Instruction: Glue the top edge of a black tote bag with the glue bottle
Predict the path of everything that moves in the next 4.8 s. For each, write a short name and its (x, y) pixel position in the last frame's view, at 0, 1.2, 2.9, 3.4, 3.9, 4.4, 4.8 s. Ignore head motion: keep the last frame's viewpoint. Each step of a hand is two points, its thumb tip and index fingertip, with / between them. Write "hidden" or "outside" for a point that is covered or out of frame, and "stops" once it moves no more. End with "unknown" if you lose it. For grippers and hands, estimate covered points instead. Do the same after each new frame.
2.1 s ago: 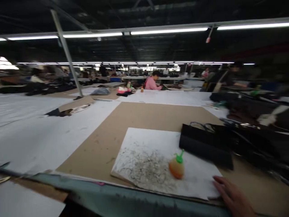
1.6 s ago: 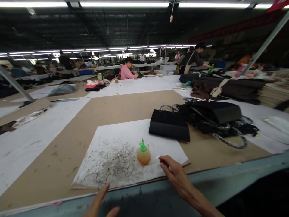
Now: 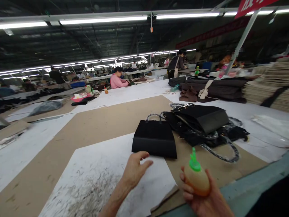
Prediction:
glue bottle with green nozzle: (196, 178) (208, 191) (104, 139) (114, 138) (116, 137) (118, 140) (124, 150)
black tote bag with loose lining: (154, 139) (130, 145) outside outside (74, 206) outside (89, 196)
left hand: (150, 161)/(148, 154) (112, 142)/(115, 139) unknown
right hand: (199, 170)/(185, 170) (210, 183)/(197, 179) (104, 130)/(83, 143) (117, 130)/(95, 139) (119, 130)/(101, 134) (118, 132)/(102, 136) (119, 143)/(106, 145)

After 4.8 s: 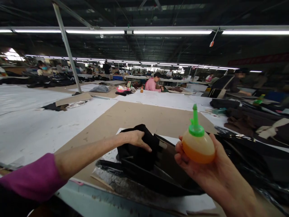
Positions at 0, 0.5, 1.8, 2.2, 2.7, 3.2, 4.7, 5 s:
glue bottle with green nozzle: (198, 146) (192, 142) (206, 157) (194, 142) (192, 144) (194, 146) (189, 149) (190, 147)
black tote bag with loose lining: (154, 164) hidden (123, 162) (127, 156) (129, 157) stops
right hand: (201, 139)/(184, 135) (196, 135)/(178, 133) (216, 159)/(205, 146) (198, 144)/(198, 133) (199, 143)/(193, 138) (197, 145)/(197, 136) (190, 155)/(195, 140) (190, 152)/(196, 138)

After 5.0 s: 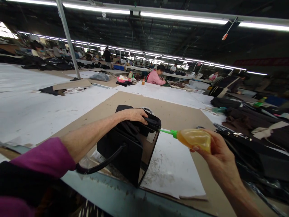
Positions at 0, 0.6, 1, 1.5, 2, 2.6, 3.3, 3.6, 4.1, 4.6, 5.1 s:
glue bottle with green nozzle: (193, 139) (184, 152) (178, 162) (170, 170) (171, 171) (168, 157) (163, 157) (165, 160) (164, 164) (163, 169) (162, 175)
black tote bag with loose lining: (130, 145) (131, 145) (131, 144) (131, 144) (123, 154) (114, 158) (111, 161) (111, 162) stops
left hand: (146, 125)/(148, 125) (147, 126)/(146, 127) (147, 127)/(146, 128) (147, 129)/(144, 129) (134, 135)/(136, 138) (126, 139)/(132, 139) (124, 143)/(130, 143) (123, 143)/(129, 143) (124, 144)/(129, 144) (123, 146)/(128, 145) (123, 146)/(127, 146)
right hand: (192, 144)/(200, 131) (186, 157)/(190, 144) (179, 166)/(181, 154) (171, 178)/(174, 162) (174, 171)/(174, 163) (170, 157)/(171, 152) (164, 156)/(166, 151) (166, 159)/(166, 155) (165, 163)/(165, 159) (165, 168)/(164, 163) (164, 174)/(163, 169)

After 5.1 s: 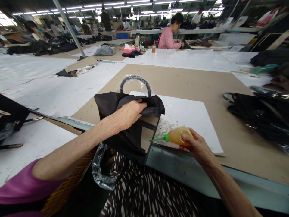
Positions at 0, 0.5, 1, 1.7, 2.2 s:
glue bottle with green nozzle: (179, 136) (178, 145) (180, 151) (179, 157) (179, 144)
right hand: (181, 135)/(179, 132) (180, 144)/(177, 139) (183, 149)/(179, 145) (183, 154)/(178, 151) (177, 150)/(183, 137)

